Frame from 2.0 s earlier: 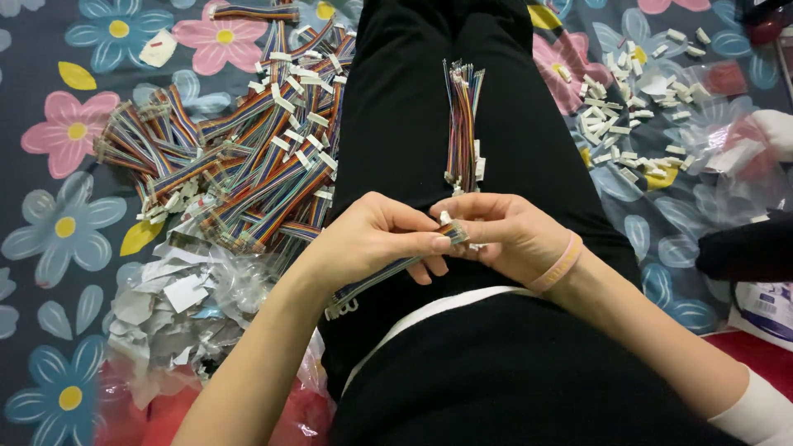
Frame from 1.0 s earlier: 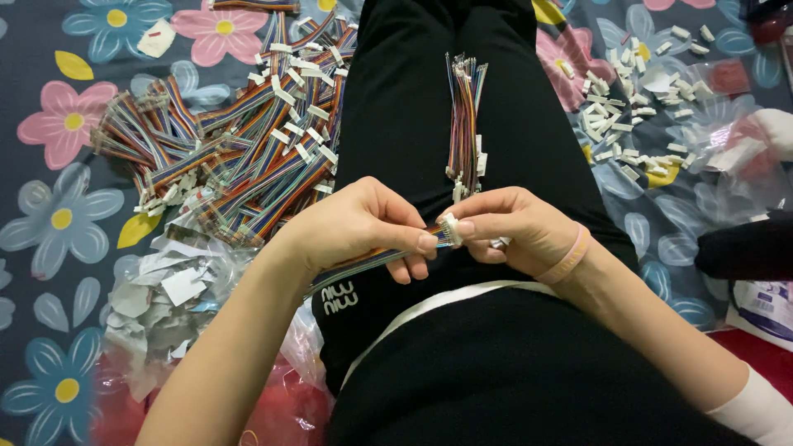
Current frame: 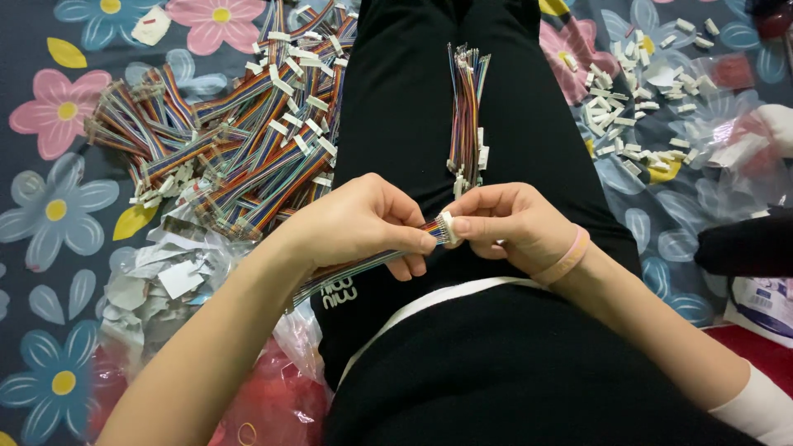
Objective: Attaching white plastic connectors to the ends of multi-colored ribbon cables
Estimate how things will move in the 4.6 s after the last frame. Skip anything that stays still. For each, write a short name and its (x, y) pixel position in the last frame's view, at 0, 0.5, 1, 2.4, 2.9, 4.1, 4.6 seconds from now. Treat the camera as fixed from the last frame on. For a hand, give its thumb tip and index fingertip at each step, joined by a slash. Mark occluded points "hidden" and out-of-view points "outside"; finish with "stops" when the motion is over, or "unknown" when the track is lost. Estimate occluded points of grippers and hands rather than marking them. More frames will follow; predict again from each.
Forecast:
rainbow ribbon cable: (369, 261) (372, 264) (369, 264) (365, 267) (366, 266) (370, 261) (377, 236)

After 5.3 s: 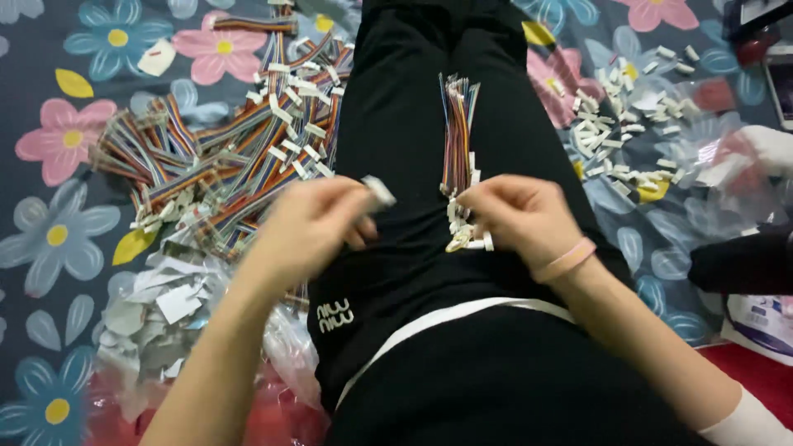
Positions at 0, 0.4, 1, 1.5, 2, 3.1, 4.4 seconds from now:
rainbow ribbon cable: hidden hidden (425, 151) (427, 151) (415, 171) (405, 272) (400, 276)
left hand: (367, 195)/(380, 204) (413, 199)/(416, 194) (461, 193)/(457, 212) (452, 183)/(458, 175) (414, 137)/(424, 133) (458, 235)/(462, 240) (462, 238)/(469, 241)
right hand: (465, 194)/(462, 199) (461, 210)/(471, 208) (473, 213)/(449, 236) (445, 238)/(453, 268) (440, 253)/(437, 274) (464, 197)/(448, 210) (463, 206)/(447, 206)

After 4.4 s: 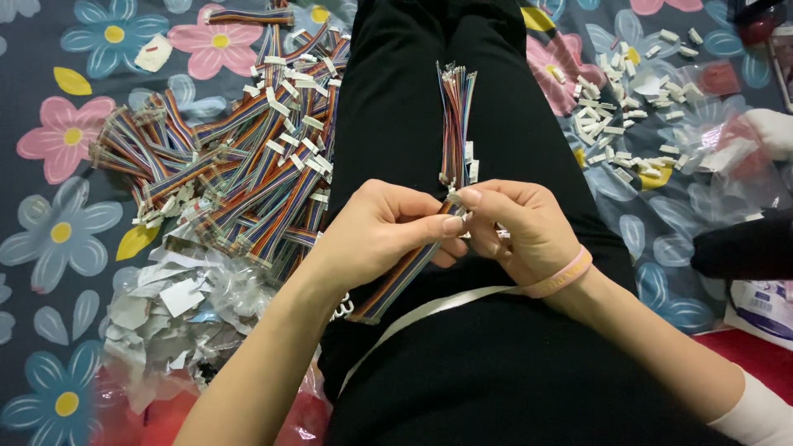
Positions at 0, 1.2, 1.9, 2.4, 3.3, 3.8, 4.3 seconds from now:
rainbow ribbon cable: (403, 266) (387, 243) (381, 273) (375, 271) (363, 271) (365, 274) (370, 267)
white plastic connector: hidden (468, 206) (438, 231) (448, 237) (440, 243) stops
left hand: (465, 227)/(472, 230) (430, 195)/(445, 191) (437, 255)/(448, 255) (428, 256)/(438, 260) (426, 260)/(431, 265) (429, 259)/(430, 267) (420, 256)/(426, 271)
right hand: (466, 195)/(450, 196) (474, 214)/(436, 172) (449, 245)/(433, 226) (458, 234)/(440, 226) (447, 244)/(433, 230) (437, 246)/(431, 235) (444, 247)/(441, 239)

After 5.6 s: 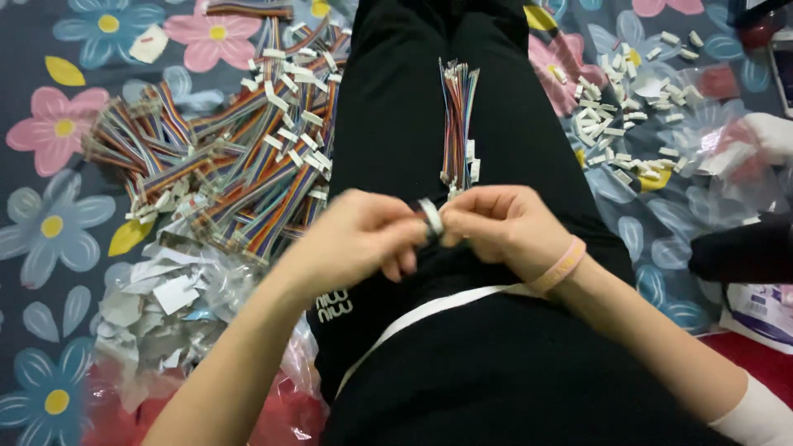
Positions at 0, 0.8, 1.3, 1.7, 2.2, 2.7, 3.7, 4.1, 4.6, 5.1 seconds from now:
rainbow ribbon cable: (362, 245) (289, 230) stops
white plastic connector: (430, 217) (322, 187) stops
rainbow ribbon cable: hidden (427, 135) (439, 146) (431, 137) (400, 169) (411, 253) (380, 221) (386, 261) (385, 272) (376, 271)
white plastic connector: hidden hidden hidden hidden hidden hidden (472, 201) (463, 210) (450, 223) (449, 234)
left hand: (424, 231)/(429, 247) (462, 196)/(476, 202) (459, 204)/(462, 212) (466, 209)/(478, 199) (368, 106)/(389, 101) (466, 214)/(469, 226) (413, 172)/(423, 173) (438, 239)/(452, 236) (439, 259)/(450, 261) (432, 263)/(439, 269)
right hand: (440, 220)/(438, 217) (487, 201)/(481, 211) (470, 219)/(473, 241) (450, 229)/(461, 259) (447, 245)/(431, 255) (465, 173)/(492, 223) (466, 213)/(439, 181) (452, 220)/(429, 214) (450, 235)/(438, 227) (456, 239)/(442, 233)

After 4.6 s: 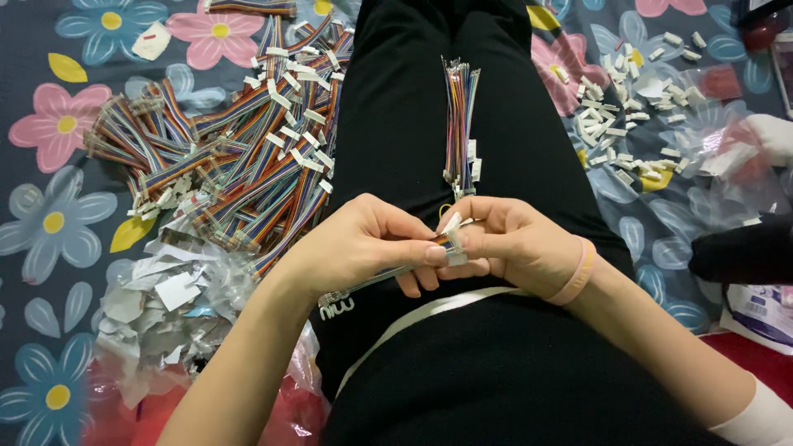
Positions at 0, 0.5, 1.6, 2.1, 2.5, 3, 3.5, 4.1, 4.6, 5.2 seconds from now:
rainbow ribbon cable: (388, 273) (378, 272) (374, 271) (371, 272) (371, 272) (370, 273) (369, 273) (368, 278) stops
white plastic connector: (452, 224) (452, 235) (452, 241) (451, 245) (452, 246) (451, 242) (450, 241) (447, 247) (444, 248) (444, 239)
left hand: (442, 261)/(453, 263) (435, 265)/(442, 270) (431, 261)/(439, 271) (432, 262)/(437, 270) (433, 265)/(436, 272) (436, 261)/(439, 268) (436, 258)/(439, 265) (433, 270)/(434, 275) (436, 275)/(433, 284) (445, 258)/(442, 268)

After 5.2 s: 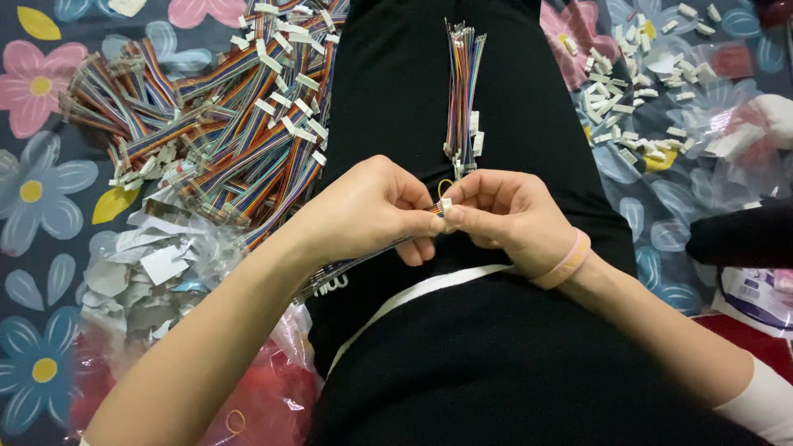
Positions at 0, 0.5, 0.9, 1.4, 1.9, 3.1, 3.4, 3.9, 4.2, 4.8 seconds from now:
rainbow ribbon cable: (369, 254) (368, 240) (368, 229) (368, 219) (370, 200) (372, 214) (280, 177) hidden hidden hidden
white plastic connector: (445, 213) (441, 222) (446, 214) (445, 209) (453, 199) (451, 194) (326, 119) hidden hidden hidden
rainbow ribbon cable: hidden hidden hidden hidden hidden hidden hidden (465, 98) (456, 98) (422, 66)
handful of white plastic connectors: hidden hidden hidden hidden hidden hidden (468, 204) (458, 197) (466, 202) (551, 159)
left hand: (446, 232)/(442, 243) (428, 228)/(431, 249) (437, 220)/(436, 244) (430, 214)/(426, 234) (423, 211)/(407, 203) (439, 204)/(431, 202) (328, 162)/(318, 134) (458, 136)/(442, 142) (439, 126)/(434, 139) (369, 44)/(380, 60)
right hand: (444, 217)/(442, 206) (434, 223)/(433, 212) (442, 213)/(442, 203) (441, 209)/(442, 200) (456, 196)/(455, 195) (454, 193)/(450, 194) (467, 196)/(471, 191) (453, 210)/(469, 196) (452, 214)/(462, 200) (548, 138)/(532, 144)

